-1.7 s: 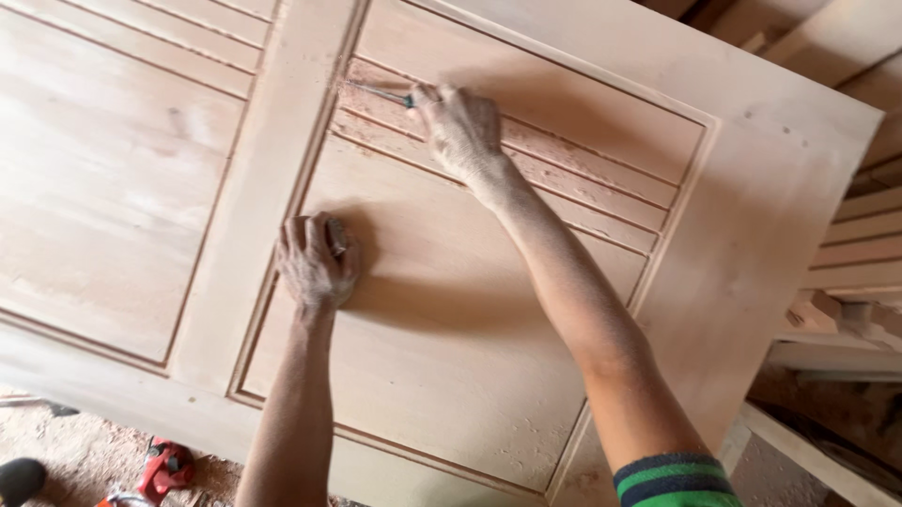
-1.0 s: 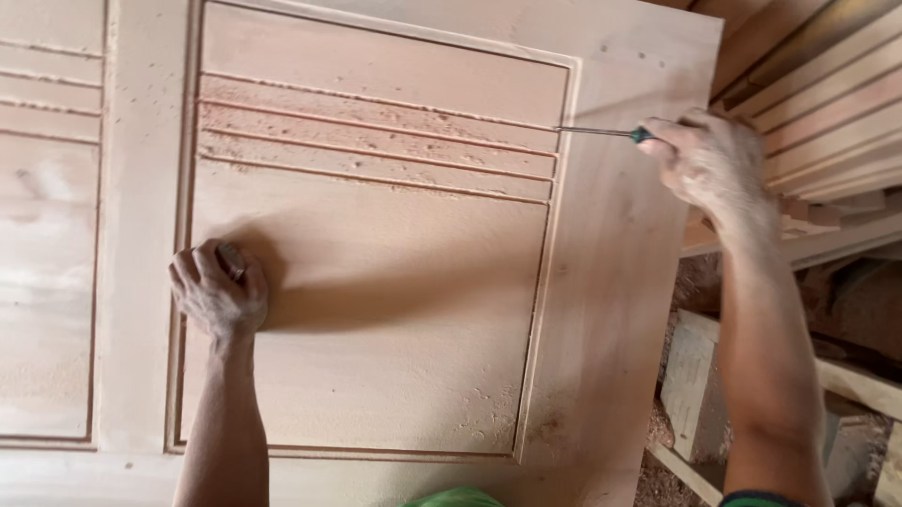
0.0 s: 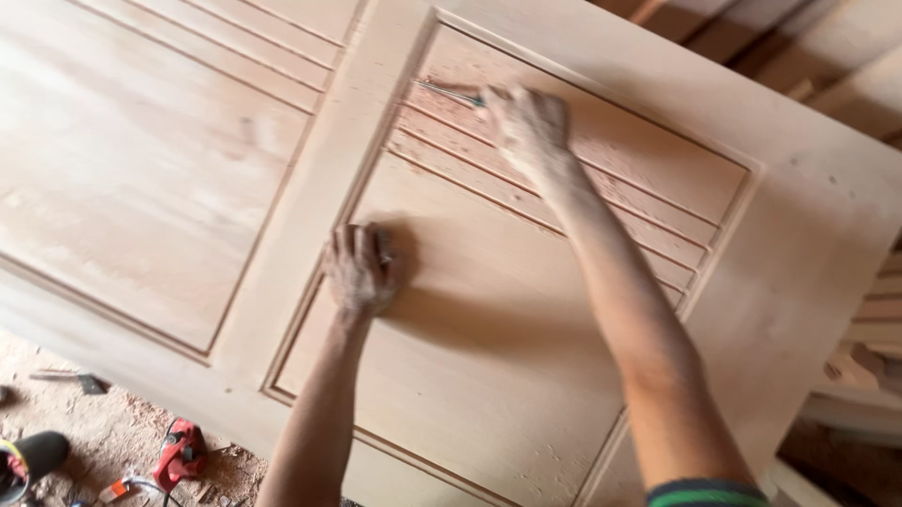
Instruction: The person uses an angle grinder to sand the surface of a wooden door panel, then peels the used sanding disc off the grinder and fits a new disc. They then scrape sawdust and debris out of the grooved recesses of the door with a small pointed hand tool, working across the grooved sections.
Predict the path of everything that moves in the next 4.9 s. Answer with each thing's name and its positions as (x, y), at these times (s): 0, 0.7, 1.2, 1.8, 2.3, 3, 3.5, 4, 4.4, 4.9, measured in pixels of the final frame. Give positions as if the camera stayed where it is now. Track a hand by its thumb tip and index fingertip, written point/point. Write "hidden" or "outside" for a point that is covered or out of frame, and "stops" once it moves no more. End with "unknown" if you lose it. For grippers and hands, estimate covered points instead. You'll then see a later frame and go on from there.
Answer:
green-handled screwdriver: (474, 100) (390, 78) (383, 48) outside outside (319, 19) (388, 103) (339, 84) outside outside
small folded piece of sandpaper: (383, 248) (351, 255) outside (33, 77) (28, 74) (19, 81) outside outside outside outside
left hand: (391, 245)/(379, 232) (349, 254)/(352, 234) outside (59, 91)/(6, 37) (39, 85)/(18, 40) (34, 88)/outside (0, 79)/outside outside (12, 68)/outside outside
right hand: (479, 107)/(487, 88) (398, 90)/(401, 70) (380, 60)/(389, 38) outside outside (309, 17)/(335, 12) (377, 109)/(408, 95) (332, 90)/(345, 73) outside outside

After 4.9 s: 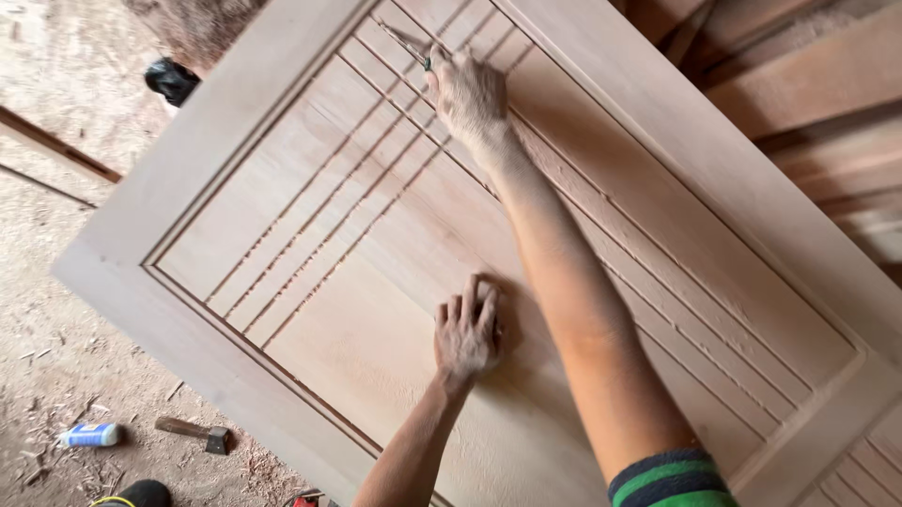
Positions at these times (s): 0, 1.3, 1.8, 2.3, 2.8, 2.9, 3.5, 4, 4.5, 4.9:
green-handled screwdriver: (426, 63) (792, 442) (488, 153) (484, 142) (856, 497) outside (775, 454) (582, 277) (506, 199) (428, 127)
small folded piece of sandpaper: (495, 317) (490, 326) (489, 309) (495, 316) (489, 320) (492, 331) (490, 322) (489, 314) (500, 317) (391, 233)
left hand: (506, 316)/(498, 270) (501, 313)/(504, 294) (497, 316)/(489, 269) (503, 319)/(497, 277) (500, 313)/(500, 282) (502, 318)/(506, 296) (498, 313)/(504, 291) (497, 313)/(491, 267) (504, 323)/(504, 278) (339, 209)/(340, 179)
right hand: (421, 63)/(435, 44) (790, 454)/(796, 428) (485, 160)/(493, 132) (493, 156)/(497, 134) outside/(862, 491) outside/(861, 506) (777, 468)/(782, 444) (584, 290)/(592, 267) (503, 200)/(512, 178) (419, 132)/(429, 103)

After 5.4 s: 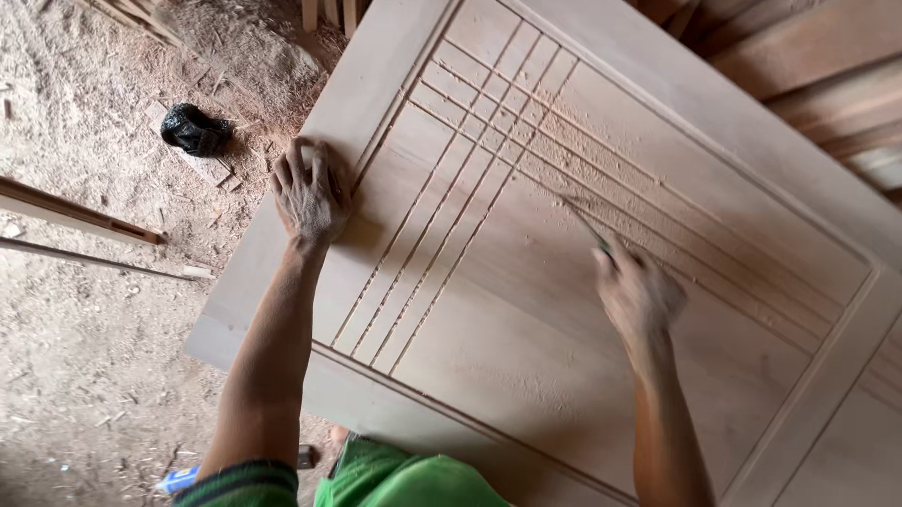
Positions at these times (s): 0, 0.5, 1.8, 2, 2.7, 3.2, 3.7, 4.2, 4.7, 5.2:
green-handled screwdriver: (602, 244) (430, 403) (543, 118) (530, 160) (338, 444) (407, 307) (526, 116) (347, 438) (326, 420) (471, 159)
small folded piece of sandpaper: (334, 176) (344, 193) (327, 172) (325, 176) hidden hidden hidden hidden hidden hidden
left hand: (340, 163)/(322, 131) (361, 180)/(359, 148) (366, 171)/(367, 128) (365, 173)/(368, 135) (362, 189)/(365, 154) (362, 191)/(362, 158) (362, 194)/(368, 151) (353, 189)/(348, 168) (359, 193)/(365, 156) (357, 201)/(360, 163)
right hand: (592, 253)/(606, 234) (425, 418)/(439, 401) (543, 108)/(567, 95) (521, 162)/(543, 145) (326, 457)/(351, 440) (410, 298)/(439, 277) (523, 107)/(535, 92) (337, 442)/(359, 427) (319, 419)/(345, 404) (467, 146)/(473, 141)

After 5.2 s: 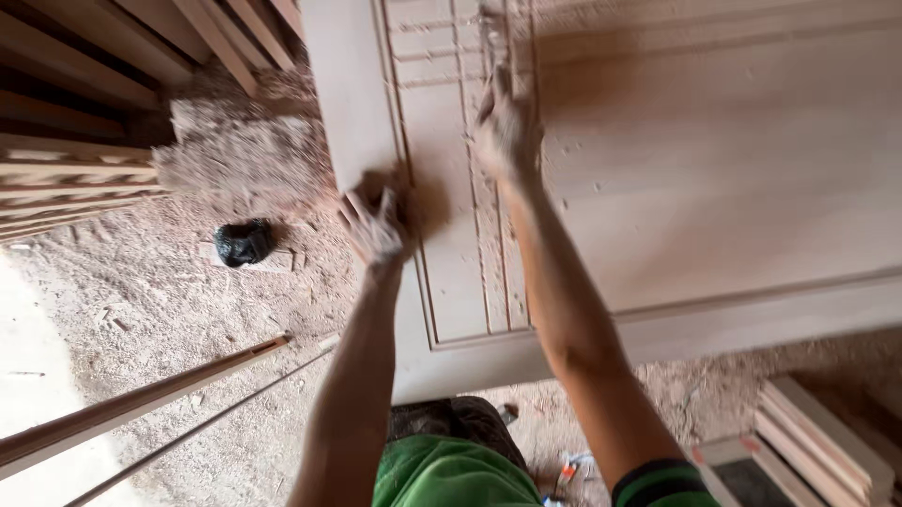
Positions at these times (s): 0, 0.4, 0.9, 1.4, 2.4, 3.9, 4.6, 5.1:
green-handled screwdriver: (495, 73) (502, 87) (525, 396) (500, 364) (489, 178) (364, 438) (358, 305) (359, 319)
small folded piece of sandpaper: hidden hidden hidden hidden hidden (446, 440) (436, 310) (415, 86)
left hand: (415, 193)/(392, 159) (418, 184)/(399, 148) (409, 185)/(393, 155) (412, 188)/(388, 157) (417, 183)/(401, 150) (395, 435)/(398, 399) (370, 286)/(383, 303) (372, 299)/(370, 285)
right hand: (483, 64)/(484, 55) (498, 92)/(506, 60) (523, 413)/(529, 388) (496, 373)/(507, 346) (482, 190)/(493, 139) (446, 427)/(445, 406) (422, 297)/(430, 299) (403, 75)/(416, 71)

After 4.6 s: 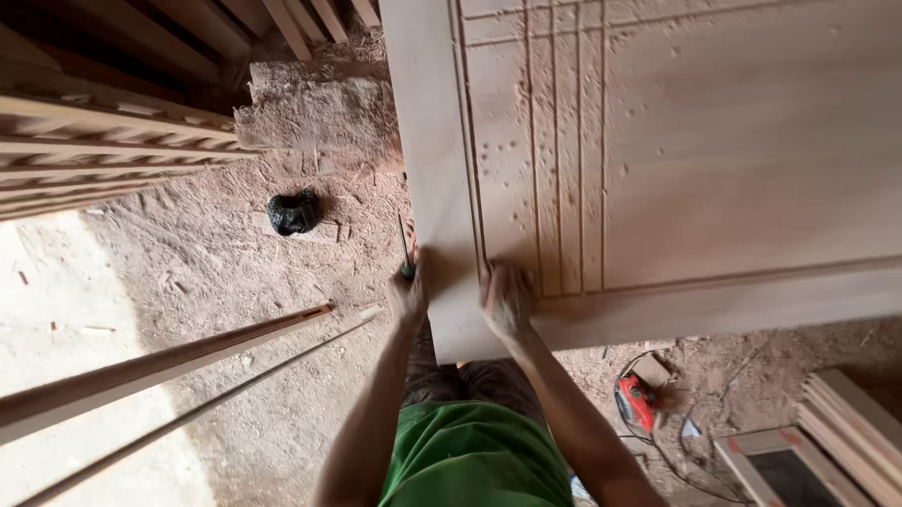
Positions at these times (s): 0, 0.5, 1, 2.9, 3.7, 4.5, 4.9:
green-handled screwdriver: (407, 266) (409, 279) (408, 269) (411, 275) (437, 360) (486, 379) (628, 363)
small folded piece of sandpaper: (489, 268) (476, 45) outside (491, 186) (519, 295) (750, 261) outside
left hand: (420, 247)/(430, 266) (422, 260)/(419, 248) (425, 251)/(428, 248) (431, 246)/(434, 244) (445, 334)/(431, 323) (499, 350)/(466, 369) (637, 332)/(603, 342)
right hand: (475, 255)/(483, 257) (466, 33)/(478, 29) outside (480, 185)/(489, 182) (501, 304)/(502, 295) (753, 266)/(740, 263) outside

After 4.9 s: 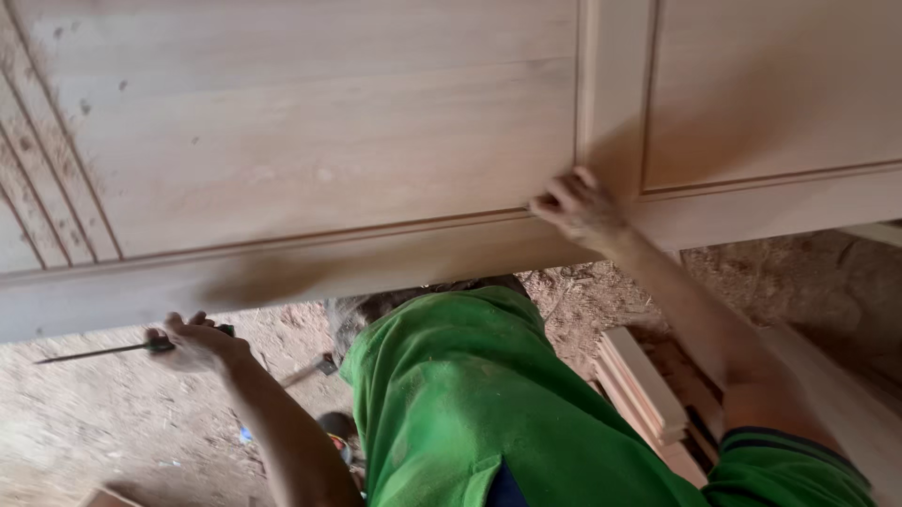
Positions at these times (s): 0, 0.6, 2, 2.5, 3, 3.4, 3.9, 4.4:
green-handled screwdriver: (155, 345) (258, 20) outside outside outside outside outside outside
small folded piece of sandpaper: (544, 203) (585, 151) outside outside outside (554, 60) outside outside
left hand: (157, 310)/(132, 322) (282, 31)/outside outside outside outside outside outside (58, 6)/outside
right hand: (537, 205)/(524, 202) (573, 163)/(582, 143) outside outside outside (550, 66)/(555, 64) outside outside

